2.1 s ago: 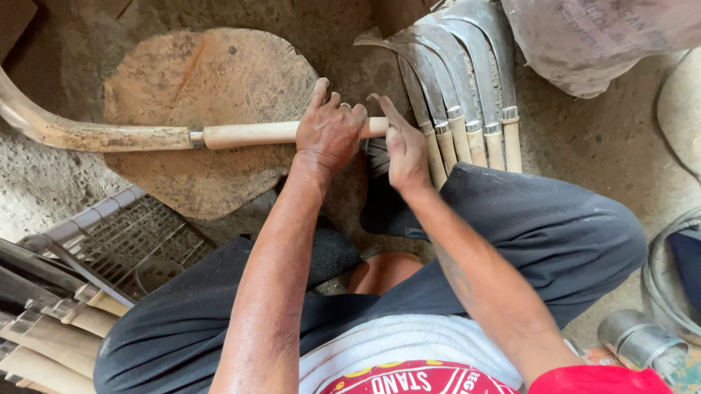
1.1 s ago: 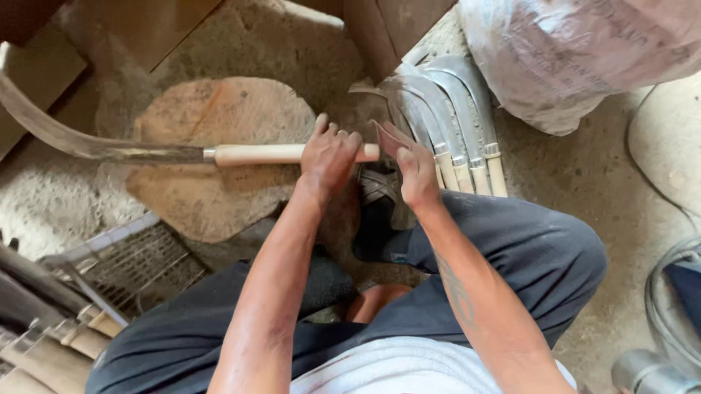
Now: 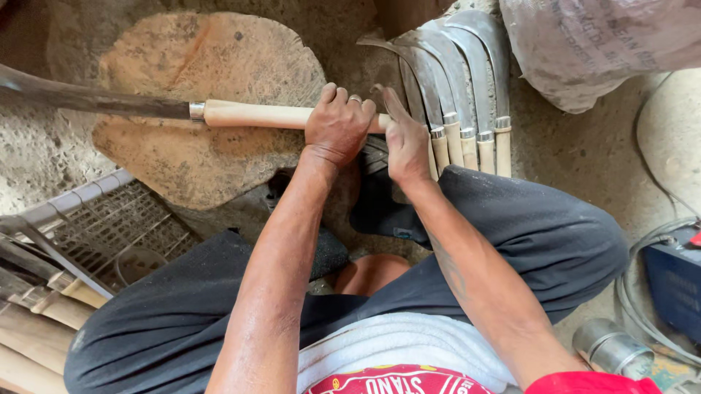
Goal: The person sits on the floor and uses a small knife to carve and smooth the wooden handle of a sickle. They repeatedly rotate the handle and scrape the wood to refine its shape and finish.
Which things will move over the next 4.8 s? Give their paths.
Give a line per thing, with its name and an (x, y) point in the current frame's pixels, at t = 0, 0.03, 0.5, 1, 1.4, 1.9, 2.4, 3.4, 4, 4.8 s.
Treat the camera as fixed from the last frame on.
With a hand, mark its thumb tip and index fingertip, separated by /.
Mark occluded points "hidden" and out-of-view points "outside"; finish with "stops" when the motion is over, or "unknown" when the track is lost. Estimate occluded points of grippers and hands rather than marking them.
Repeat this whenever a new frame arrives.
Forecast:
sickle with pale wooden handle: (197, 111) (197, 110) (196, 110) (197, 109) (199, 108) (201, 108) (202, 108) (193, 110) (176, 83) (184, 86)
folded reddish-brown sandpaper: (388, 104) (385, 105) (394, 142) (387, 105) (386, 109) (401, 122) (394, 112) (434, 142) (418, 133) (383, 115)
left hand: (364, 113)/(360, 115) (364, 113)/(360, 116) (364, 114)/(359, 116) (366, 113)/(361, 116) (367, 116)/(362, 119) (369, 115)/(364, 117) (369, 115)/(363, 118) (353, 125)/(356, 120) (351, 117)/(349, 117) (360, 116)/(356, 117)
right hand: (390, 135)/(389, 98) (391, 136)/(390, 99) (405, 162)/(404, 130) (391, 125)/(381, 101) (402, 129)/(391, 108) (410, 127)/(393, 106) (407, 126)/(393, 104) (451, 155)/(435, 126) (432, 146)/(425, 118) (396, 141)/(385, 112)

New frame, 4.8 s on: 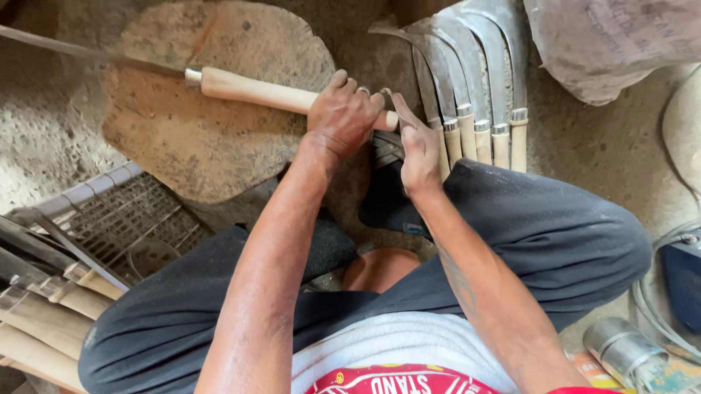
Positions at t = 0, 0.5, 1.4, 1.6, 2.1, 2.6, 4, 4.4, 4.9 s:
sickle with pale wooden handle: (193, 77) (200, 74) (200, 75) (198, 77) (197, 81) (193, 84) (200, 53) (198, 58) (199, 63)
folded reddish-brown sandpaper: (394, 107) (406, 126) (401, 108) (398, 101) (405, 129) (414, 111) (394, 160) (410, 141) (397, 129)
left hand: (371, 108)/(367, 108) (375, 106)/(373, 107) (376, 108)/(372, 108) (375, 109)/(372, 109) (376, 109)/(372, 109) (369, 115)/(366, 112) (367, 118)/(362, 120) (360, 122)/(363, 118) (364, 124)/(365, 123)
right hand: (408, 136)/(397, 105) (416, 131)/(406, 100) (413, 125)/(403, 94) (412, 120)/(400, 97) (411, 130)/(400, 102) (430, 121)/(417, 98) (416, 177)/(408, 148) (427, 160)/(417, 132) (407, 151)/(402, 116)

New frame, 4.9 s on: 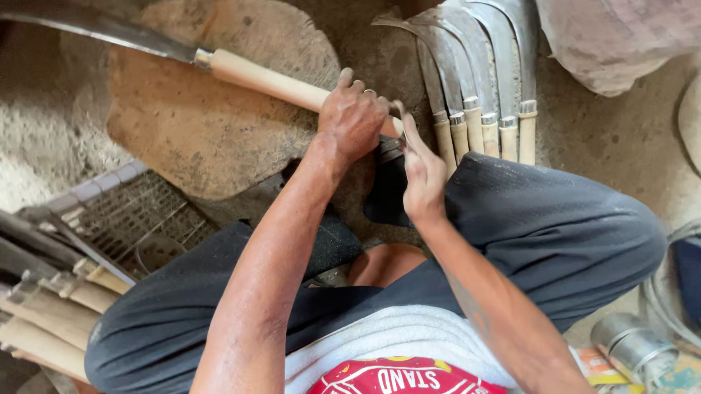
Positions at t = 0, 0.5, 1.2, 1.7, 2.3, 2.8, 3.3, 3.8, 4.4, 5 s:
sickle with pale wooden handle: (203, 58) (206, 55) (204, 63) (205, 61) (209, 70) (218, 64) (218, 64) (226, 58) (204, 69) (205, 74)
folded reddish-brown sandpaper: (402, 123) (403, 102) (407, 129) (394, 106) (450, 104) (363, 103) (349, 103) (267, 122) hidden hidden
left hand: (369, 118)/(369, 116) (377, 112)/(375, 111) (375, 112)/(372, 114) (379, 111)/(376, 109) (366, 130)/(381, 101) (355, 111)/(321, 71) (324, 104)/(338, 89) (270, 113)/(256, 93) (307, 132)/(285, 109) (278, 114)/(252, 85)
right hand: (412, 144)/(408, 109) (409, 134)/(409, 100) (418, 145)/(411, 114) (409, 137)/(402, 109) (478, 115)/(461, 80) (386, 95)/(362, 87) (364, 94)/(357, 78) (353, 138)/(348, 97) (330, 160)/(316, 124) (328, 172)/(316, 125)

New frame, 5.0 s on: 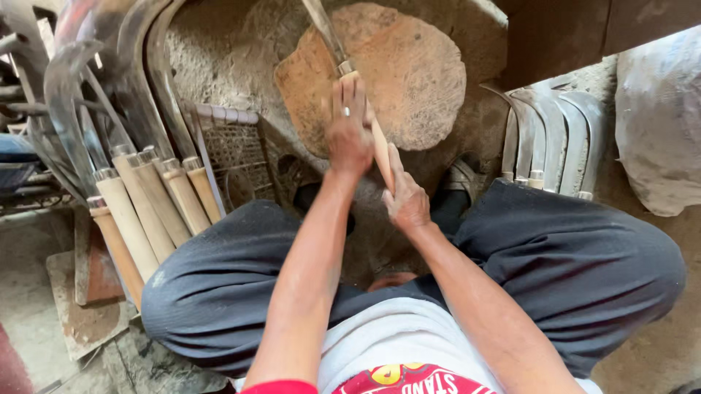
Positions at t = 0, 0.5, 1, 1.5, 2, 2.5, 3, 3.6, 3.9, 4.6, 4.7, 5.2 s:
sickle with pale wooden handle: (345, 68) (345, 67) (344, 69) (337, 52) (339, 69) (339, 69) (337, 71) (334, 72) (331, 71) (334, 72) (332, 64) (332, 72)
left hand: (373, 124)/(366, 94) (374, 120)/(366, 89) (381, 131)/(375, 102) (359, 86)/(355, 54) (364, 132)/(361, 101) (367, 127)/(360, 95) (372, 137)/(367, 103) (367, 146)/(364, 114) (361, 126)/(354, 94) (370, 135)/(362, 106) (363, 125)/(357, 97) (367, 129)/(360, 101)

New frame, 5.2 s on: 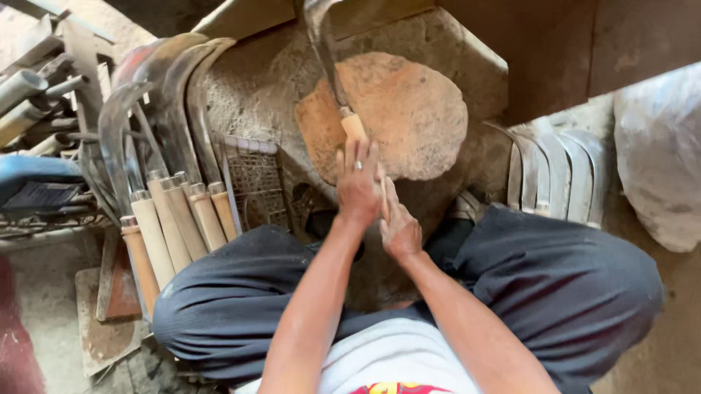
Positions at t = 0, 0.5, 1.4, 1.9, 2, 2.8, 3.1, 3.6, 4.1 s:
sickle with pale wooden handle: (346, 111) (342, 106) (344, 112) (339, 112) (340, 114) (338, 105) (340, 112) (335, 118) (332, 119)
left hand: (377, 161)/(371, 136) (361, 136)/(361, 108) (366, 164)/(361, 135) (367, 166)/(364, 138) (374, 174)/(366, 146) (355, 134)/(358, 109) (358, 157)/(361, 131) (368, 183)/(367, 154) (369, 190)/(368, 160)
right hand: (384, 221)/(393, 181) (379, 221)/(392, 178) (380, 223)/(389, 184) (378, 225)/(387, 183) (378, 222)/(388, 181) (381, 217)/(391, 190) (375, 217)/(379, 215) (375, 221)/(386, 211) (374, 217)/(385, 210)

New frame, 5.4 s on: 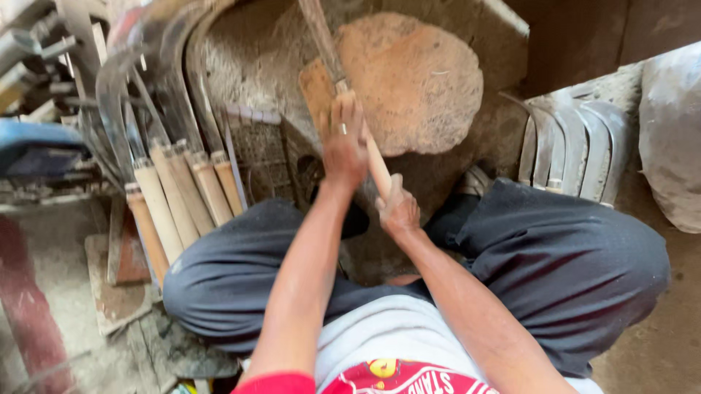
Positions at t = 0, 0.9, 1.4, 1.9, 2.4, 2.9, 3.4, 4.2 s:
sickle with pale wooden handle: (341, 86) (337, 79) (337, 88) (340, 87) (345, 82) (356, 76) (333, 56) (359, 56)
folded reddish-brown sandpaper: hidden hidden hidden hidden hidden hidden (338, 16) (347, 57)
left hand: (366, 142)/(363, 114) (364, 137)/(359, 109) (367, 140)/(363, 115) (367, 142)/(362, 112) (366, 131)/(360, 103) (335, 74)/(324, 56) (287, 25)/(318, 7) (362, 66)/(360, 31)
right hand: (378, 198)/(392, 186) (377, 200)/(392, 184) (377, 199)/(391, 184) (377, 201)/(391, 186) (381, 198)/(394, 185) (386, 190)/(395, 183) (387, 178)/(395, 167) (354, 101)/(354, 81)

